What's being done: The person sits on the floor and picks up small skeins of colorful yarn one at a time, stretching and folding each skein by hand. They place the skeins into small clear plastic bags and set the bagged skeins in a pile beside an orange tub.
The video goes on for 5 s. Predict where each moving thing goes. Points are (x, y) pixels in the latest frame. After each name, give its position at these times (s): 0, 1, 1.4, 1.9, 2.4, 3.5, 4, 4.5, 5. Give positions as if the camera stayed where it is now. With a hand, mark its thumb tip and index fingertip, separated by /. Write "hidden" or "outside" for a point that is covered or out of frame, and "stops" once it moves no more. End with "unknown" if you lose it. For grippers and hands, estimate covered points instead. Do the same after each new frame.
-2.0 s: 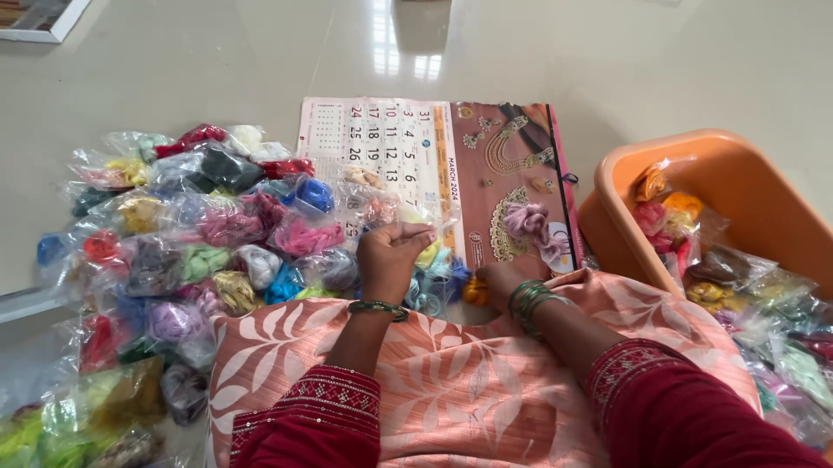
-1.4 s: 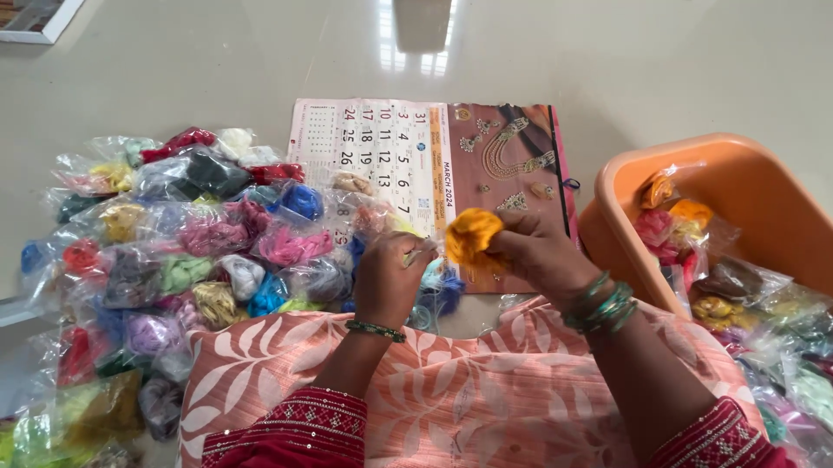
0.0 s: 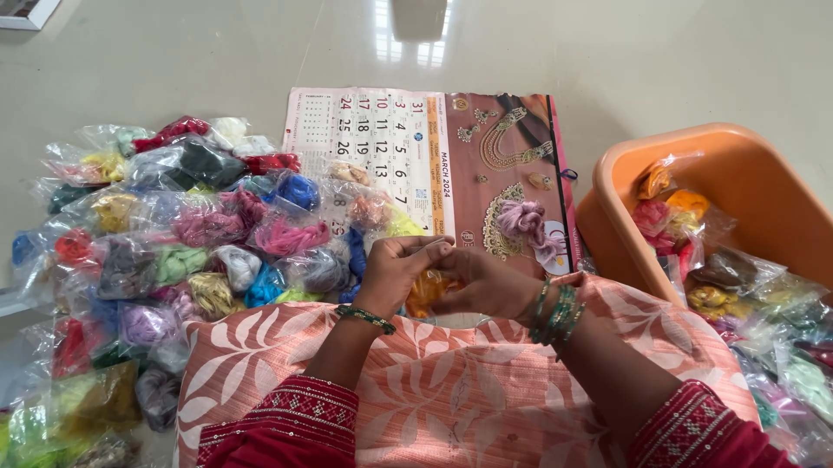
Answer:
orange yarn skein: (429, 289) (444, 292) (294, 236) (331, 241) stops
small clear plastic bag: (428, 286) (442, 290) (291, 237) (329, 240) stops
bagged magenta yarn skein: hidden hidden hidden hidden hidden (424, 306) (421, 316) (364, 283) (269, 281)
small clear plastic bag: hidden hidden hidden hidden hidden (464, 245) (474, 254) (480, 260) (470, 272)
left hand: (442, 247)/(449, 245) (436, 271)/(435, 268) (275, 233)/(277, 233) (129, 449)/(120, 450) unknown
right hand: (433, 308)/(413, 276) (477, 256)/(469, 232) (509, 237)/(505, 229) (505, 250)/(501, 245) (493, 257)/(490, 249) (477, 231)/(465, 232) (487, 230)/(478, 237) (485, 244)/(480, 249) (471, 255)/(465, 260)

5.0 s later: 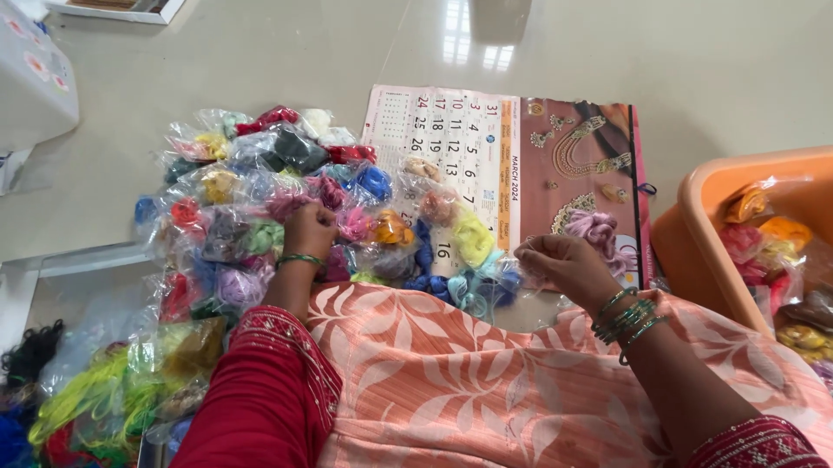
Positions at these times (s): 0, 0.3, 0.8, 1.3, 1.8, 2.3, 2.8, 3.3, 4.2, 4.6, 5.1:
small clear plastic bag: (523, 270) (515, 264) (517, 245) (496, 251) (502, 260) hidden hidden hidden hidden hidden hidden
clear plastic bag: hidden hidden hidden hidden hidden hidden hidden (536, 231) (505, 261) (511, 259) (485, 251)
left hand: (336, 226)/(330, 217) (403, 201)/(394, 184) (496, 240)/(494, 245) (493, 242)/(485, 256) (498, 249)/(483, 250) (465, 240)/(458, 240) (458, 234)/(470, 243) (503, 237)/(505, 244) (510, 246)/(506, 245) (507, 254)/(499, 250) (483, 233)/(474, 231)
right hand: (526, 254)/(519, 259) (521, 245)/(511, 254) (545, 229)/(531, 232) (501, 256)/(505, 232) (524, 265)/(504, 253) (549, 256)/(535, 244) (633, 264)/(635, 259) (576, 239)/(560, 215) (533, 241)/(529, 227) (535, 237)/(523, 230) (618, 216)/(623, 225)

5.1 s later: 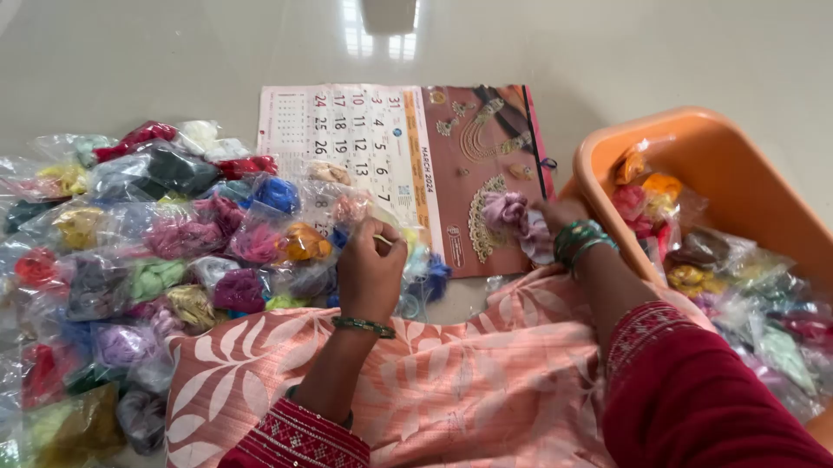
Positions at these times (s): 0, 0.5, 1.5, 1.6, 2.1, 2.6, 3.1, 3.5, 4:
clear plastic bag: (407, 256) (415, 267) (424, 278) (425, 277) (424, 287) (421, 285) (442, 261) (454, 257) (305, 267)
light pink yarn skein: (509, 212) (465, 223) (418, 280) (421, 273) (412, 266) (405, 262) (432, 252) (422, 261) (303, 277)
left hand: (403, 239)/(394, 237) (413, 248)/(408, 246) (421, 246)/(423, 258) (424, 245)/(432, 256) (416, 234)/(432, 247) (412, 235)/(422, 263) (442, 251)/(439, 269) (439, 267)/(430, 270) (252, 247)/(255, 248)
right hand: (532, 199)/(538, 206) (479, 221)/(477, 211) (439, 267)/(424, 259) (440, 262)/(435, 247) (444, 262)/(427, 243) (442, 270)/(423, 252) (442, 260)/(452, 257) (455, 246)/(472, 233) (560, 228)/(559, 216)

